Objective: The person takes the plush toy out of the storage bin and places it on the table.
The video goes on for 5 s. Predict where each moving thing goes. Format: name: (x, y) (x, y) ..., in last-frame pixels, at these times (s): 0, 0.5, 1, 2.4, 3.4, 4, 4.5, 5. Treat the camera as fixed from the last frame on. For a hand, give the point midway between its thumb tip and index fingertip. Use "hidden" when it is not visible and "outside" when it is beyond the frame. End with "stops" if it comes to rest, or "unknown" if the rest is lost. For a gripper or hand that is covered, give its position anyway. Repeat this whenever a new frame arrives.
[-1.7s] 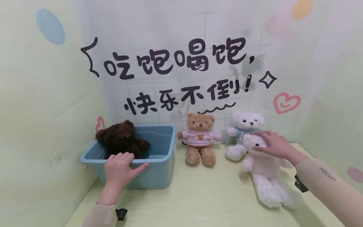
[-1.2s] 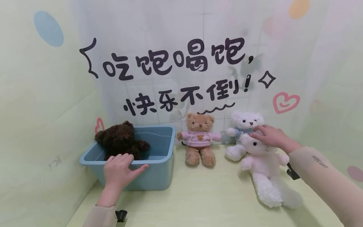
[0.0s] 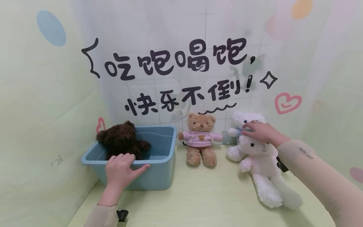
left hand: (135, 167) (135, 168) (134, 167) (132, 172) stops
right hand: (237, 130) (231, 124) (212, 117) (139, 121) (112, 132) (107, 137) (110, 143) (113, 147)

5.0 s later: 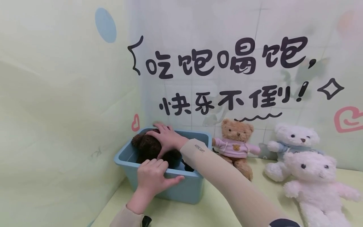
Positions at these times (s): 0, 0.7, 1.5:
dark brown teddy bear: (154, 149) (155, 148) (157, 140)
right hand: (146, 145) (145, 143) (146, 124)

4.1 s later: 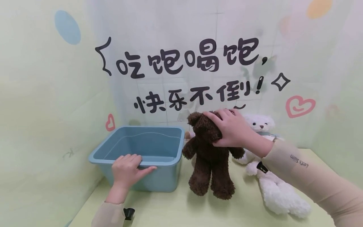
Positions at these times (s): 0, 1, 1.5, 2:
dark brown teddy bear: (212, 153) (211, 177) stops
right hand: (203, 129) (201, 151) (201, 147) (207, 135)

